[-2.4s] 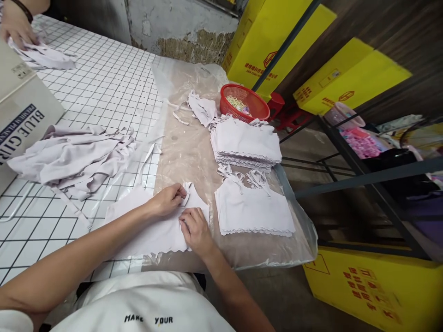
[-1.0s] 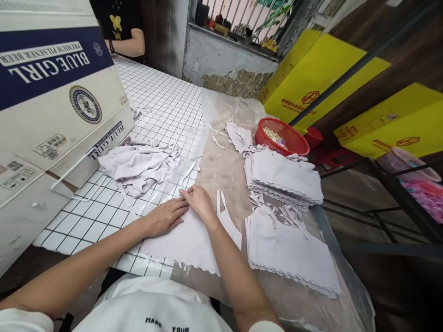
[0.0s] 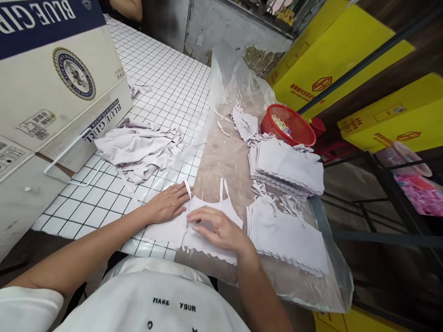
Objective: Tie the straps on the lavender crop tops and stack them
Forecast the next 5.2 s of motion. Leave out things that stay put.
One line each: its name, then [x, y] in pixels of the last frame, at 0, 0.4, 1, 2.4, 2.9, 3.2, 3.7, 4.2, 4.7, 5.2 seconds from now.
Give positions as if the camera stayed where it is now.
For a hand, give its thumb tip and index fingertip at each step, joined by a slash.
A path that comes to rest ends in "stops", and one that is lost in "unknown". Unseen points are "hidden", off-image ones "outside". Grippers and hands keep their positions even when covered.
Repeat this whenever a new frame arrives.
left hand: [185, 208]/[194, 194] [185, 207]/[194, 195] [186, 207]/[194, 195] [184, 205]/[187, 202] stops
right hand: [192, 223]/[185, 223] [188, 196]/[192, 202] [200, 246]/[192, 255] [191, 202]/[196, 207] [190, 203]/[194, 209] [189, 203]/[194, 209] [191, 204]/[196, 211] [190, 201]/[194, 207] [192, 205]/[196, 212] [188, 204]/[191, 210]

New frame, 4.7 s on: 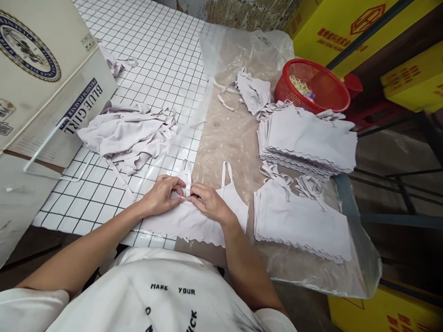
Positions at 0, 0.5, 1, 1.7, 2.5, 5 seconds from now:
lavender crop top: [190, 219] [190, 219] [188, 219] [197, 217] [307, 251] [320, 233]
left hand: [181, 198]/[182, 192] [181, 198]/[182, 190] [181, 197]/[181, 190] [149, 205]/[140, 202] unknown
right hand: [189, 195]/[194, 202] [185, 194]/[189, 201] [181, 193]/[182, 199] [237, 238]/[245, 240] [329, 205]/[333, 208] [298, 207]/[303, 196]

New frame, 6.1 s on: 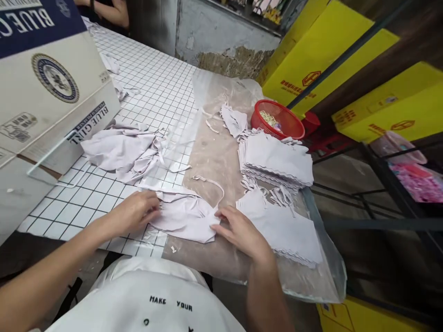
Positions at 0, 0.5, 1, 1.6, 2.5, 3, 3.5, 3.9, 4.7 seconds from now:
lavender crop top: [183, 214] [180, 202] [181, 206] [179, 224] [186, 204] [198, 221] [196, 212] [195, 183] [239, 186]
left hand: [161, 210]/[155, 215] [149, 202]/[152, 201] [175, 191]/[179, 193] [173, 206]/[166, 206] [129, 172]/[121, 179] [142, 199]/[146, 187] [210, 207]/[195, 207] [196, 156]/[200, 160] [210, 206]/[215, 194]
right hand: [212, 226]/[214, 221] [208, 182]/[207, 186] [199, 203]/[205, 190] [198, 210]/[192, 207] [237, 215]/[236, 217] [272, 235]/[266, 239] [211, 192]/[211, 194] [225, 194]/[207, 198] [264, 149]/[264, 165]

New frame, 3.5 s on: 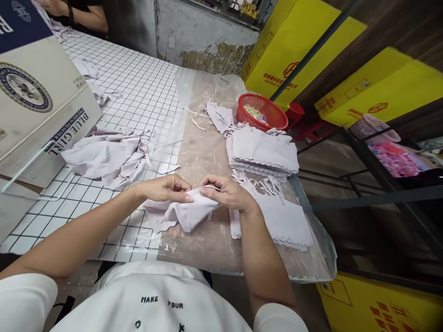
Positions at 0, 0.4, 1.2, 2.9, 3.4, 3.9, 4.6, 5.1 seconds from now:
lavender crop top: [183, 209] [181, 181] [221, 179] [185, 208] [183, 212] [185, 189] [188, 204] [193, 182]
left hand: [196, 203]/[183, 205] [179, 154]/[183, 158] [196, 202]/[201, 190] unknown
right hand: [197, 188]/[198, 190] [212, 189]/[196, 195] [236, 141]/[242, 156] [221, 227]/[229, 231] [218, 195]/[220, 196] [187, 204]/[188, 195] [197, 185]/[193, 181] [211, 207]/[209, 201]

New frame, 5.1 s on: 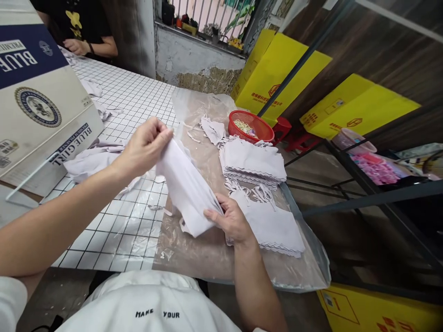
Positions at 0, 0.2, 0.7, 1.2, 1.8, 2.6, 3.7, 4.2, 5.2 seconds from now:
lavender crop top: [187, 187] [176, 179] [189, 189] [196, 213] [185, 220] [188, 187] [170, 210] [167, 228] [172, 229]
left hand: [176, 130]/[164, 137] [155, 114]/[142, 121] [150, 125]/[141, 130] [210, 199]/[207, 194] [200, 215]/[193, 220] [134, 148]/[125, 150] [125, 209]/[121, 213] [112, 242]/[120, 237] [197, 195]/[194, 192]
right hand: [203, 209]/[202, 205] [218, 215]/[218, 214] [271, 227]/[257, 228] [208, 179]/[205, 183] [203, 220]/[199, 218] [251, 193]/[251, 198] [219, 229]/[209, 227] [214, 255]/[207, 254] [200, 191]/[198, 192]

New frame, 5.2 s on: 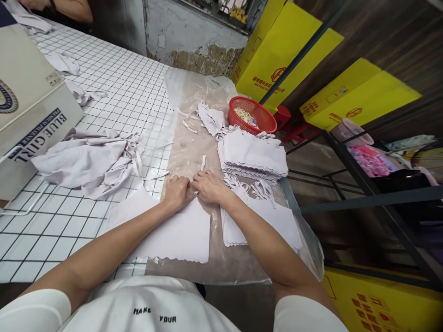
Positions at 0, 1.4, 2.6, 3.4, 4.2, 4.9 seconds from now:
left hand: [193, 192]/[190, 189] [190, 192]/[193, 195] [179, 219]/[179, 212] [182, 215]/[183, 216] stops
right hand: [197, 189]/[195, 189] [202, 219]/[196, 217] [187, 208]/[187, 209] [188, 212]/[189, 215] [186, 212]/[185, 217] [194, 186]/[197, 179]

